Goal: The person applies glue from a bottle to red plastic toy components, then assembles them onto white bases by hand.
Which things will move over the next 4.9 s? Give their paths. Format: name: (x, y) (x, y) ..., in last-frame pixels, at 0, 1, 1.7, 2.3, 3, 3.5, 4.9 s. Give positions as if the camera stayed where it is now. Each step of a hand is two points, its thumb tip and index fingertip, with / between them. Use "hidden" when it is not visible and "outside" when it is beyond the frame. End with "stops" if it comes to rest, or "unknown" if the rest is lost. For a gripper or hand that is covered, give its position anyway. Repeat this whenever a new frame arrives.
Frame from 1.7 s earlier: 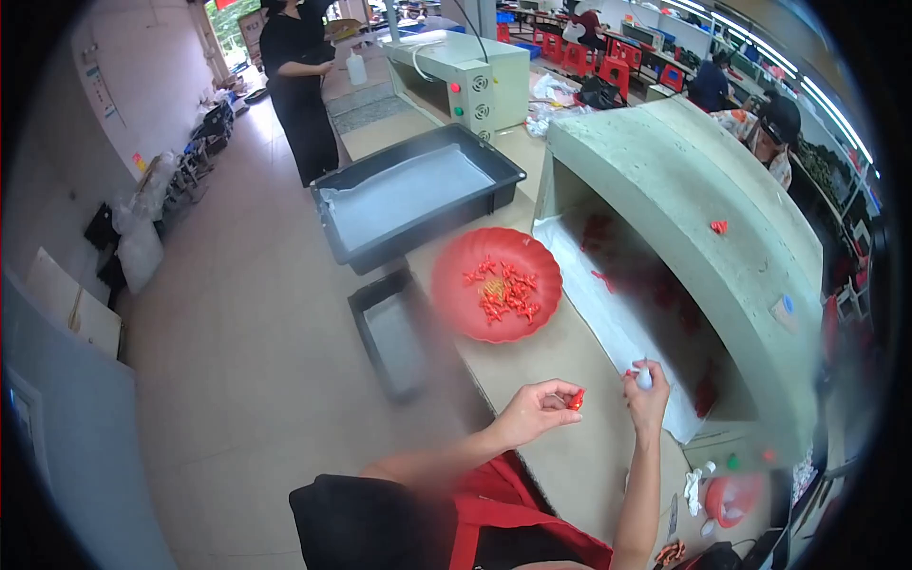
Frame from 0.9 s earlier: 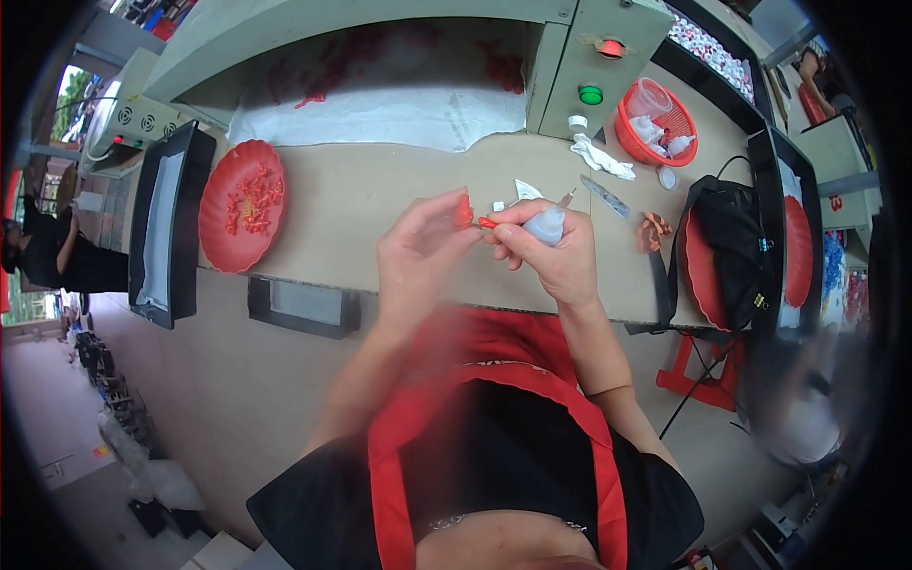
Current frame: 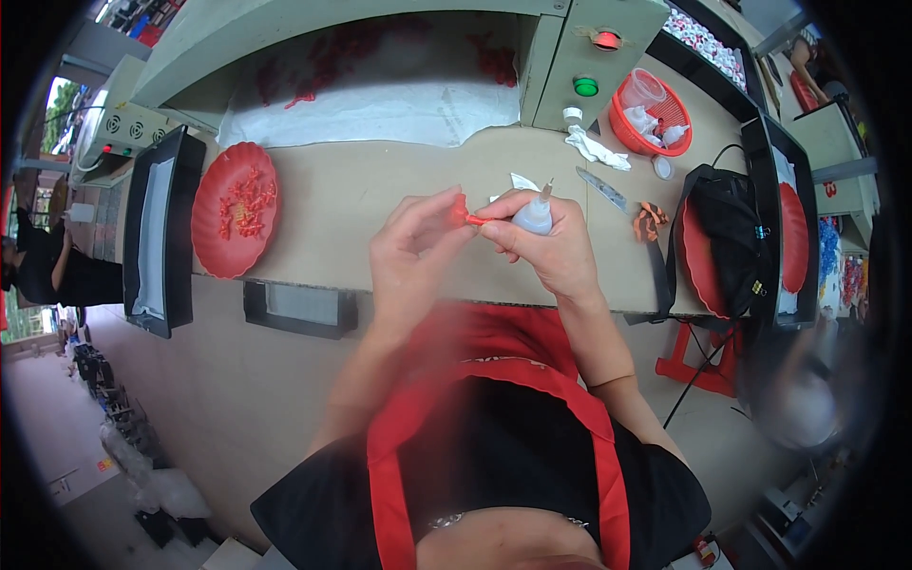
translucent glue bottle: (534, 215) (525, 217) (534, 196) (525, 198) (526, 199) (525, 201) (523, 211)
left hand: (465, 231)/(456, 192) (457, 231)/(456, 202) (467, 218)/(469, 189) (467, 216)/(464, 190) (470, 212)/(466, 188) (469, 215)/(466, 189) (464, 220)/(463, 192)
right hand: (489, 227)/(483, 216) (480, 226)/(488, 220) (495, 212)/(500, 201) (489, 210)/(493, 199) (487, 211)/(492, 201) (486, 212)/(493, 205) (483, 222)/(489, 213)

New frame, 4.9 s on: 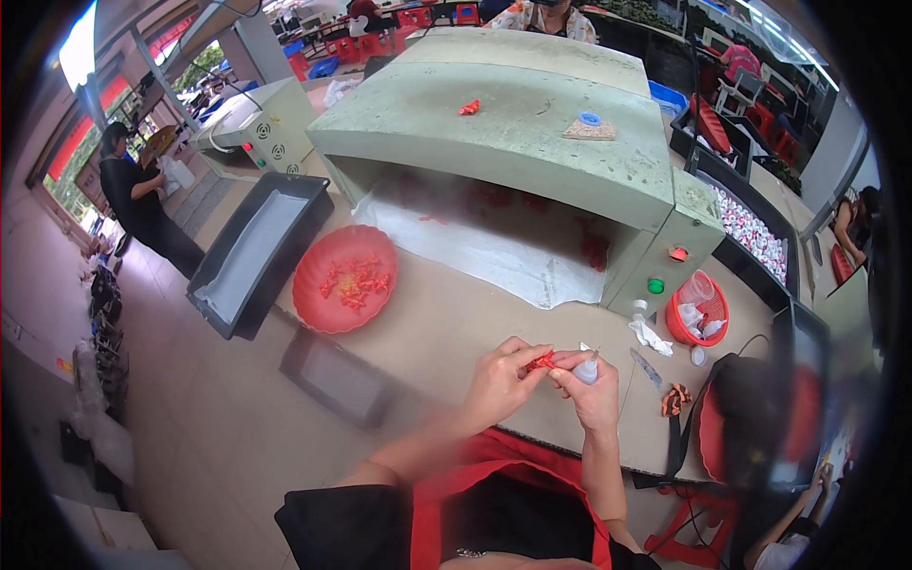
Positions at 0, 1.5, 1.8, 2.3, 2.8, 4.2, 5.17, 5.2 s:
translucent glue bottle: (586, 370) (599, 372) (583, 362) (588, 371) (585, 370) (564, 370) (564, 385) (568, 386)
left hand: (542, 366)/(549, 345) (552, 365)/(556, 348) (538, 363)/(545, 343) (538, 366)/(547, 346) (540, 365)/(545, 344) (532, 348)/(534, 346) (494, 199)/(485, 194) (499, 195)/(491, 191)
right hand: (555, 371)/(560, 366) (565, 369)/(570, 363) (552, 364)/(554, 357) (556, 373)/(559, 366) (553, 369)/(557, 361) (529, 375)/(549, 342) (544, 384)/(555, 363) (547, 385)/(558, 365)

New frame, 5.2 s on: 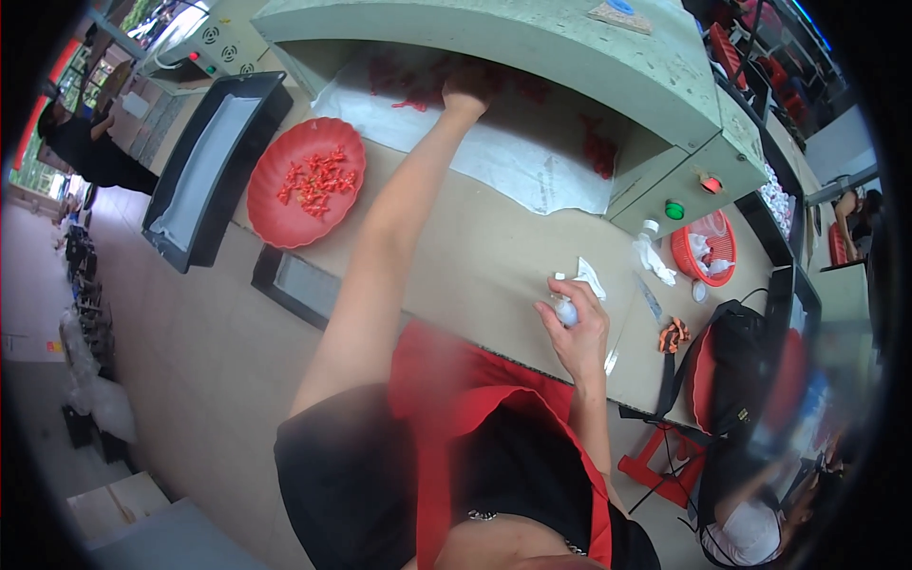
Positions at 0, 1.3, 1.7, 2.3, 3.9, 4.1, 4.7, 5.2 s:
translucent glue bottle: (566, 311) (626, 346) (626, 348) (604, 359) (595, 362) stops
left hand: (490, 83)/(480, 77) (529, 276)/(554, 259) (536, 269)/(553, 248) (541, 279)/(553, 251) (538, 285)/(553, 257) stops
right hand: (542, 307)/(556, 285) (613, 346)/(642, 318) (605, 351)/(637, 324) (580, 348)/(609, 328) (577, 349)/(599, 329) stops

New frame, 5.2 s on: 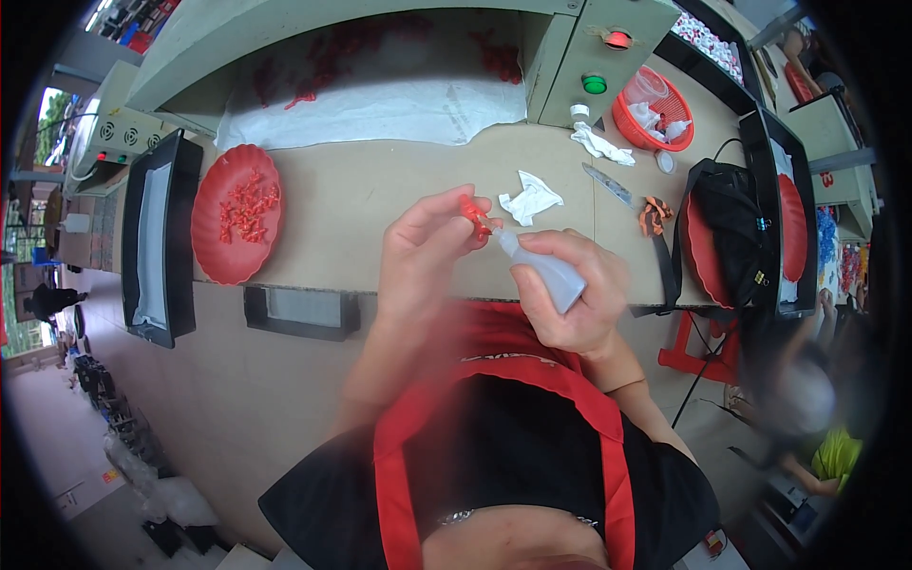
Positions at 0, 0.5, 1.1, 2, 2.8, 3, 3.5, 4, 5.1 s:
translucent glue bottle: (549, 275) (539, 212) (532, 185) (524, 155) (523, 185) (539, 200) (534, 243) (521, 285) (547, 248)
red toy figure body: (475, 217) (440, 200) (397, 212) (448, 204) (452, 210) (459, 211) (463, 218) (464, 223) (467, 251)
small red toy limb: hidden hidden hidden hidden (477, 181) (483, 199) (474, 222) (472, 229) (479, 245)
left hand: (461, 219)/(467, 187) (427, 205)/(433, 177) (378, 216)/(385, 191) (423, 206)/(432, 182) (433, 211)/(443, 183) (444, 215)/(454, 187) (456, 228)/(453, 197) (456, 238)/(458, 214) (463, 268)/(465, 228)
right hand: (519, 266)/(535, 240) (514, 217)/(520, 178) (472, 71)/(481, 52) (495, 147)/(487, 139) (488, 188)/(483, 177) (501, 207)/(491, 197) (497, 230)/(493, 221) (501, 247)/(492, 239) (499, 248)/(495, 243)

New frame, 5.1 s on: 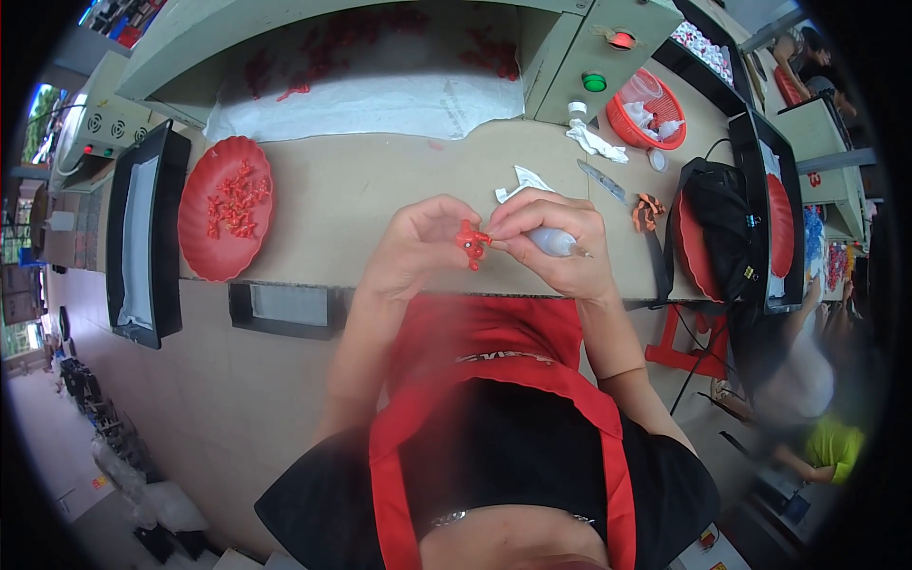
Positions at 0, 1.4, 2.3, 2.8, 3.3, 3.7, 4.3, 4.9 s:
translucent glue bottle: (551, 241) (546, 218) (547, 219) (548, 275) (541, 269) stops
red toy figure body: (470, 244) (473, 245) (451, 206) (457, 208) stops
small red toy limb: (483, 238) (484, 232) (461, 196) hidden hidden hidden hidden hidden
left hand: (467, 261)/(467, 221) (464, 257)/(470, 230) (464, 222)/(444, 199) (469, 224)/(447, 199) (466, 225)/(444, 202) (470, 227)/(448, 202) stops
right hand: (503, 240)/(501, 235) (496, 228)/(493, 220) (528, 238)/(546, 190) (524, 272)/(534, 243) (517, 269)/(527, 239) stops

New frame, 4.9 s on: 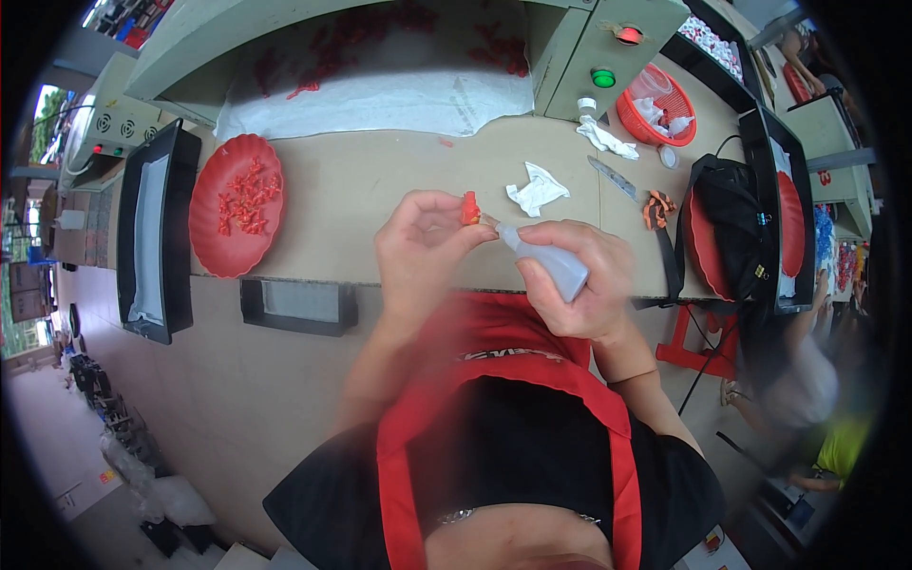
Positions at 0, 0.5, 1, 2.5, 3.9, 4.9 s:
translucent glue bottle: (550, 265) (544, 258) (463, 131) (408, 76) hidden (557, 203)
red toy figure body: (469, 209) (463, 208) (411, 218) (387, 205) (388, 207) (459, 207)
left hand: (482, 226)/(459, 203) (475, 224)/(454, 199) (426, 232)/(404, 216) (397, 208)/(379, 204) (405, 209)/(384, 206) (469, 220)/(446, 204)
right hand: (527, 260)/(535, 235) (524, 255)/(527, 229) (449, 145)/(458, 131) (387, 90)/(387, 87) (294, 67)/(302, 62) (516, 206)/(507, 197)

